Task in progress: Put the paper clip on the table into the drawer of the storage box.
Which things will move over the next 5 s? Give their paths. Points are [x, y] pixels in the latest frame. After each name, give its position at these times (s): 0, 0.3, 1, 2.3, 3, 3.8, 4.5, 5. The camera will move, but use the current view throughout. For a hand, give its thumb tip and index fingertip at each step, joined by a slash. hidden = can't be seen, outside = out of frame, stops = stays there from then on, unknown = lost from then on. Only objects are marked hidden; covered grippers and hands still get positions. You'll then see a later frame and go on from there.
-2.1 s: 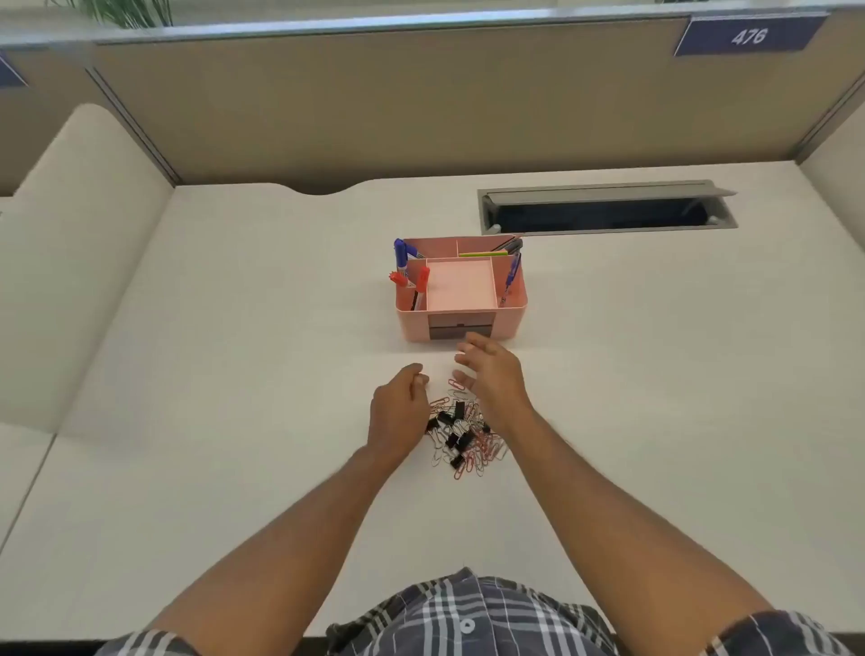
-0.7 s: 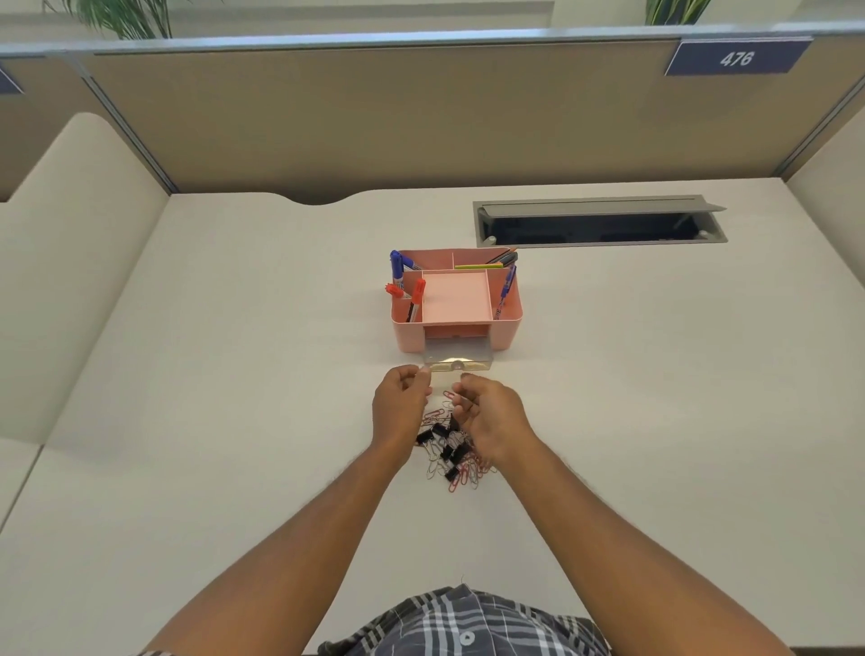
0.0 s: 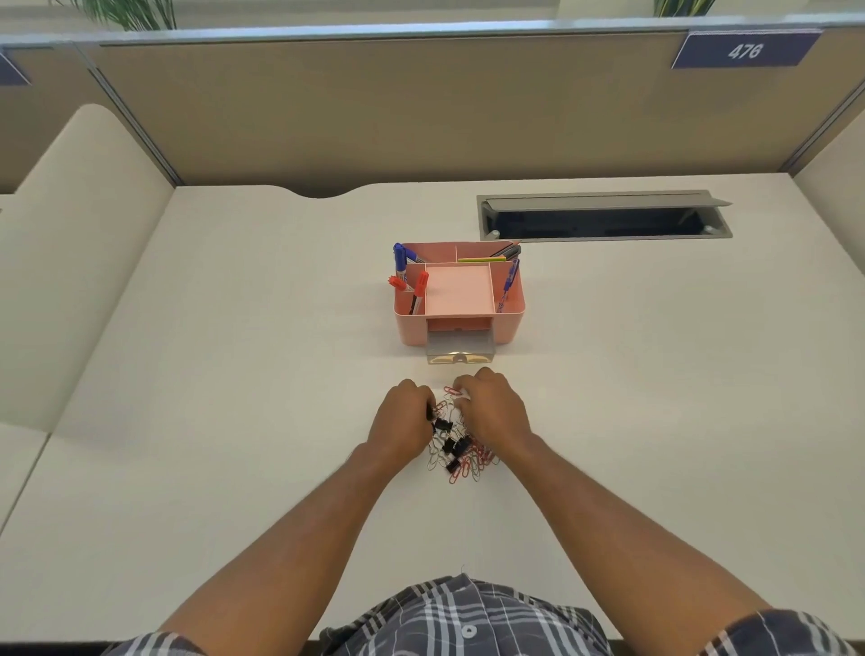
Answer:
black binder clip: hidden [434, 411] [441, 409] [439, 406] [417, 397] stops
red paper clip: hidden hidden [451, 394] hidden [454, 401] [472, 335] hidden hidden
left hand: [419, 413]/[430, 410] [424, 411]/[430, 409] [416, 395]/[427, 384] [425, 407]/[435, 396] [408, 407]/[413, 403] [439, 358]/[438, 362] [468, 414]/[465, 406] [455, 410]/[452, 418]
right hand: [460, 397]/[456, 384] [464, 400]/[463, 404] [480, 401]/[474, 406] [458, 409]/[451, 385] [463, 400]/[460, 401] [487, 335]/[474, 335] [494, 414]/[504, 418] [487, 409]/[486, 416]

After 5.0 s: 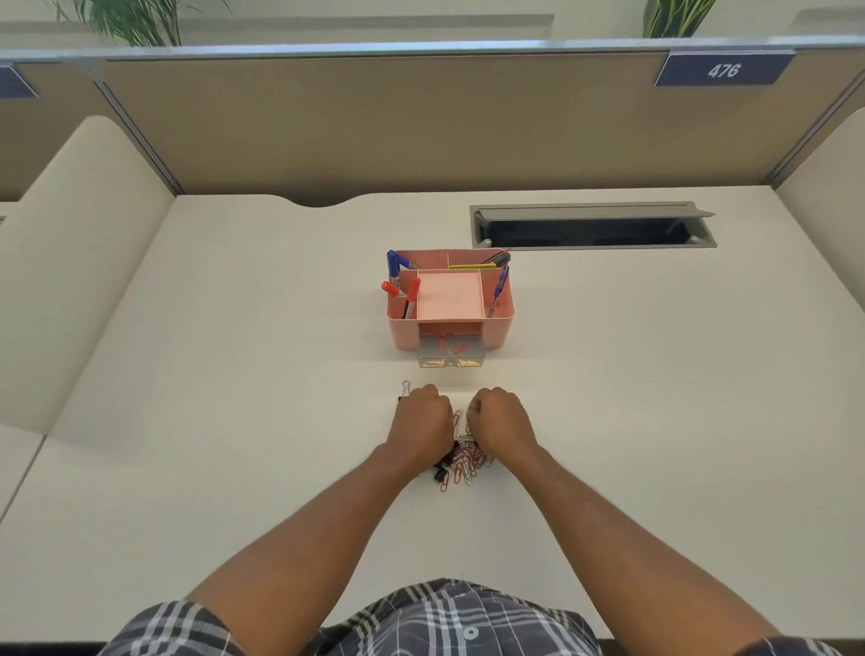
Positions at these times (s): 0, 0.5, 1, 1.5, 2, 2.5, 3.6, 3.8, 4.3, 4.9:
red paper clip: hidden hidden [448, 400] [440, 341] hidden hidden hidden hidden hidden hidden
red paper clip: hidden hidden [472, 399] [466, 340] hidden hidden hidden hidden hidden hidden
silver paper clip: hidden hidden hidden [469, 403] [469, 403] [469, 403] [463, 409] [465, 365] [463, 338] hidden
left hand: [446, 412]/[443, 420] [447, 411]/[442, 415] [433, 399]/[443, 400] [427, 344]/[439, 342] [434, 388]/[439, 385] [447, 408]/[438, 404] [440, 411]/[440, 416] [440, 378]/[440, 384] [429, 346]/[439, 343] [460, 433]/[459, 421]
right hand: [477, 411]/[476, 419] [468, 417]/[479, 428] [479, 403]/[474, 403] [476, 340]/[464, 337] [491, 353]/[483, 353] [476, 402]/[477, 404] [475, 408]/[471, 412] [473, 369]/[473, 374] [474, 334]/[459, 332] [486, 430]/[479, 421]

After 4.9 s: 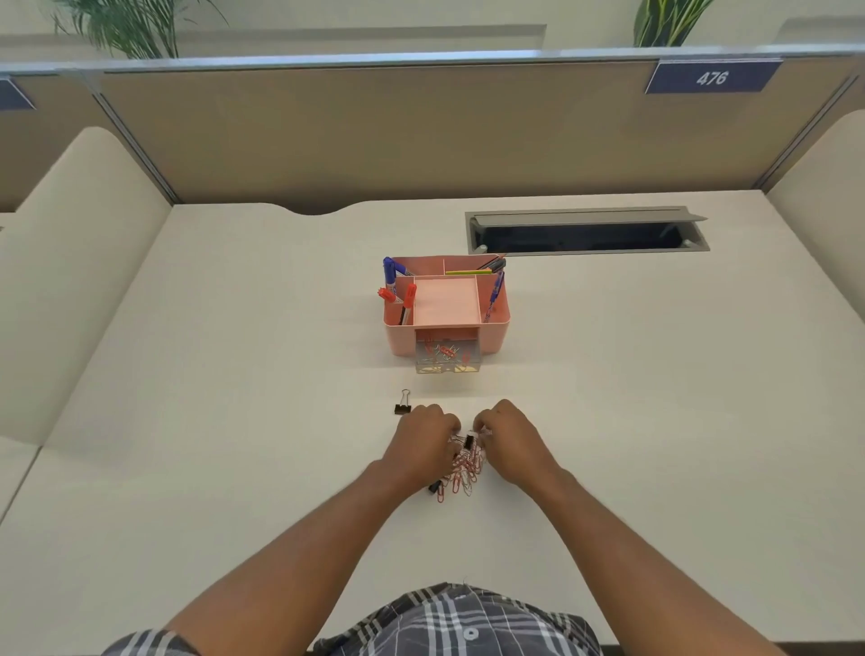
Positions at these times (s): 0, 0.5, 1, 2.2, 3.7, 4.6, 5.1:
black binder clip: [469, 442] [447, 427] stops
left hand: [458, 439]/[457, 426] [429, 423]/[430, 434] [423, 415]/[431, 408] [424, 380]/[431, 377] [421, 423]/[423, 424] [437, 387]/[440, 390] [428, 368]/[433, 369]
right hand: [483, 435]/[476, 426] [480, 415]/[475, 418] [478, 417]/[476, 422] [468, 379]/[465, 384] [480, 431]/[474, 435] [470, 378]/[469, 383] [472, 359]/[464, 368]

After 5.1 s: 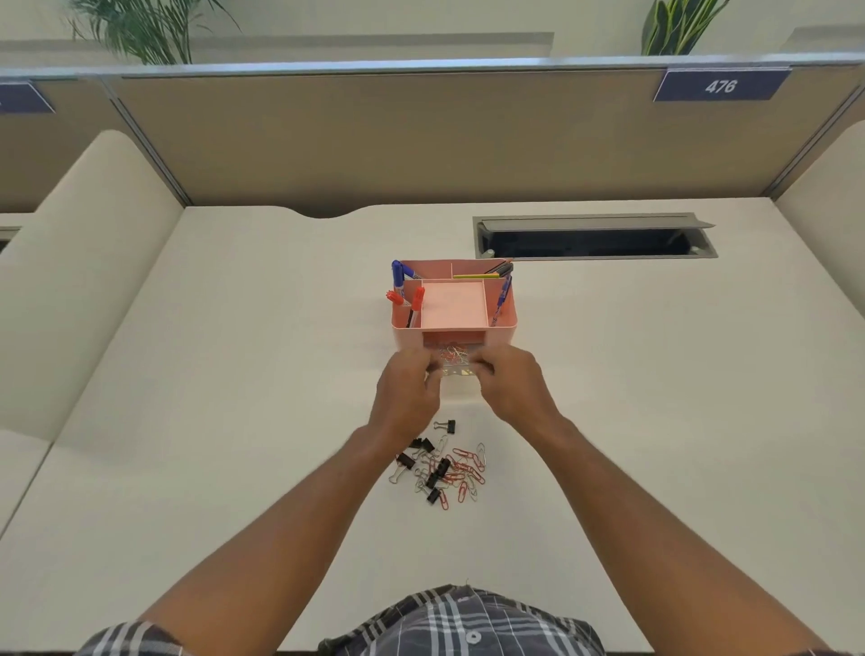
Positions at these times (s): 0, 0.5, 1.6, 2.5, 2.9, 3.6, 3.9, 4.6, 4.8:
left hand: [435, 371]/[440, 372] [454, 443]/[453, 441] [436, 392]/[439, 392] [425, 453]/[434, 440] [414, 447]/[416, 444] [443, 452]/[441, 454] [430, 461]/[435, 463] [429, 351]/[443, 352] [434, 391]/[440, 390]
right hand: [479, 362]/[471, 371] [481, 449]/[481, 450] [480, 389]/[477, 394] [460, 455]/[439, 443] [465, 444]/[466, 445] [491, 432]/[482, 435] [488, 434]/[480, 434] [469, 340]/[460, 348] [470, 372]/[461, 375]

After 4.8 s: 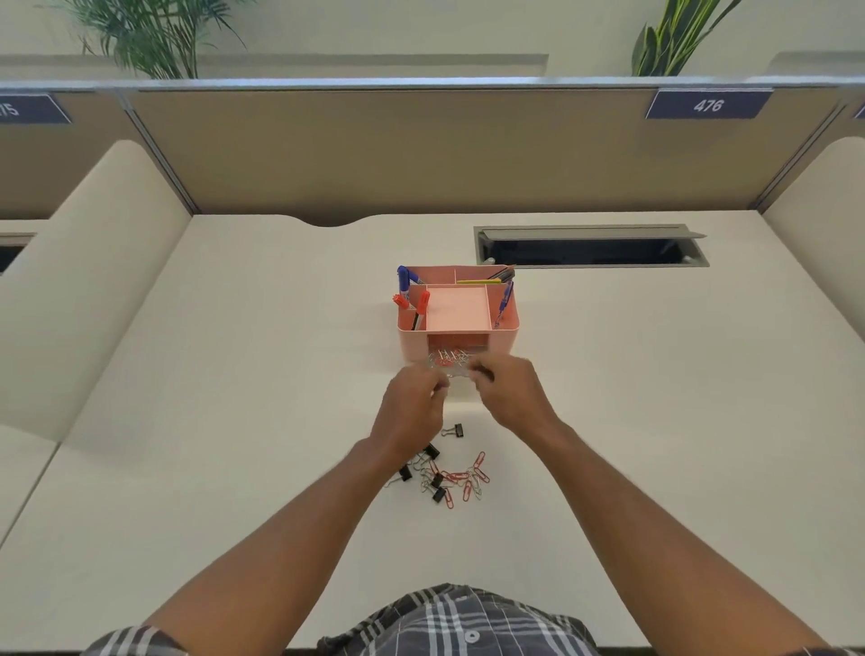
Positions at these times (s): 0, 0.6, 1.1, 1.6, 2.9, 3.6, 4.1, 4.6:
black binder clip: hidden hidden hidden hidden [435, 446] [455, 445] [470, 444] [486, 413]
black binder clip: hidden hidden hidden [420, 448] [420, 448] [428, 437] [419, 432] [435, 415]
small bunch of paper clips: hidden [464, 463] [478, 437] [482, 383] hidden hidden hidden hidden
left hand: [439, 390]/[446, 389] [441, 464]/[442, 469] [436, 436]/[440, 441] [443, 371]/[445, 381] [396, 452]/[402, 444] [420, 439]/[424, 440] [415, 435]/[413, 436] [430, 411]/[423, 411]
right hand: [475, 372]/[466, 374] [471, 464]/[472, 464] [494, 435]/[480, 433] [490, 379]/[478, 374] [454, 448]/[438, 448] [476, 445]/[456, 432] [473, 450]/[464, 448] [494, 412]/[487, 411]

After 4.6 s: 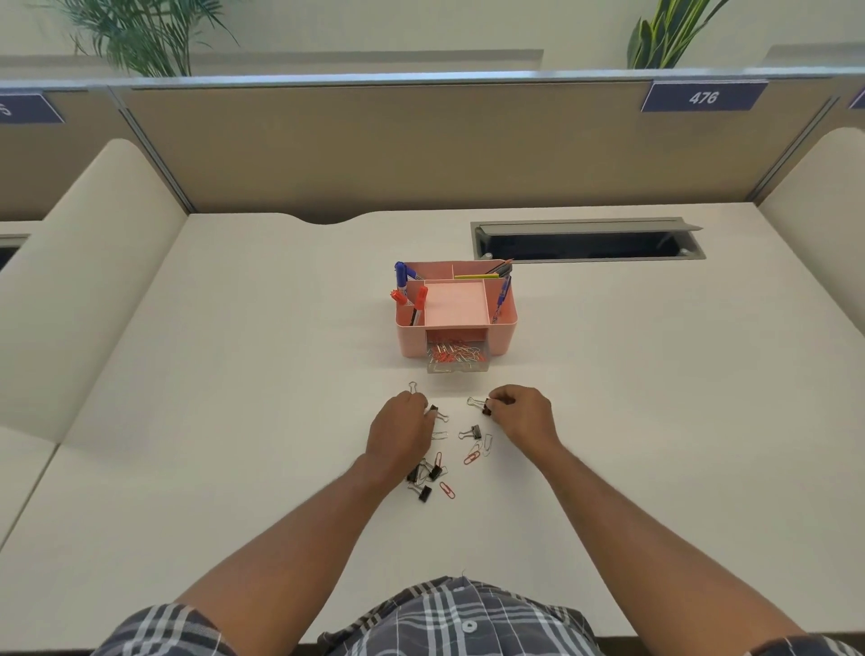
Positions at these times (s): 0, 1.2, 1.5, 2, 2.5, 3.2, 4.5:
black binder clip: [435, 472] [435, 472] [435, 472] [435, 472] [435, 472] [475, 429] [488, 427]
black binder clip: [414, 473] [414, 473] [414, 473] [414, 473] [414, 473] [428, 451] [441, 426]
left hand: [430, 406]/[422, 407] [428, 433]/[433, 435] [437, 387]/[439, 391] [439, 338]/[447, 339] [394, 430]/[410, 418] [415, 453]/[420, 449] [402, 474]/[410, 468]
right hand: [493, 406]/[486, 405] [475, 437]/[472, 441] [474, 388]/[475, 400] [477, 333]/[466, 331] [461, 431]/[457, 420] [487, 437]/[469, 424] [447, 460]/[441, 461]

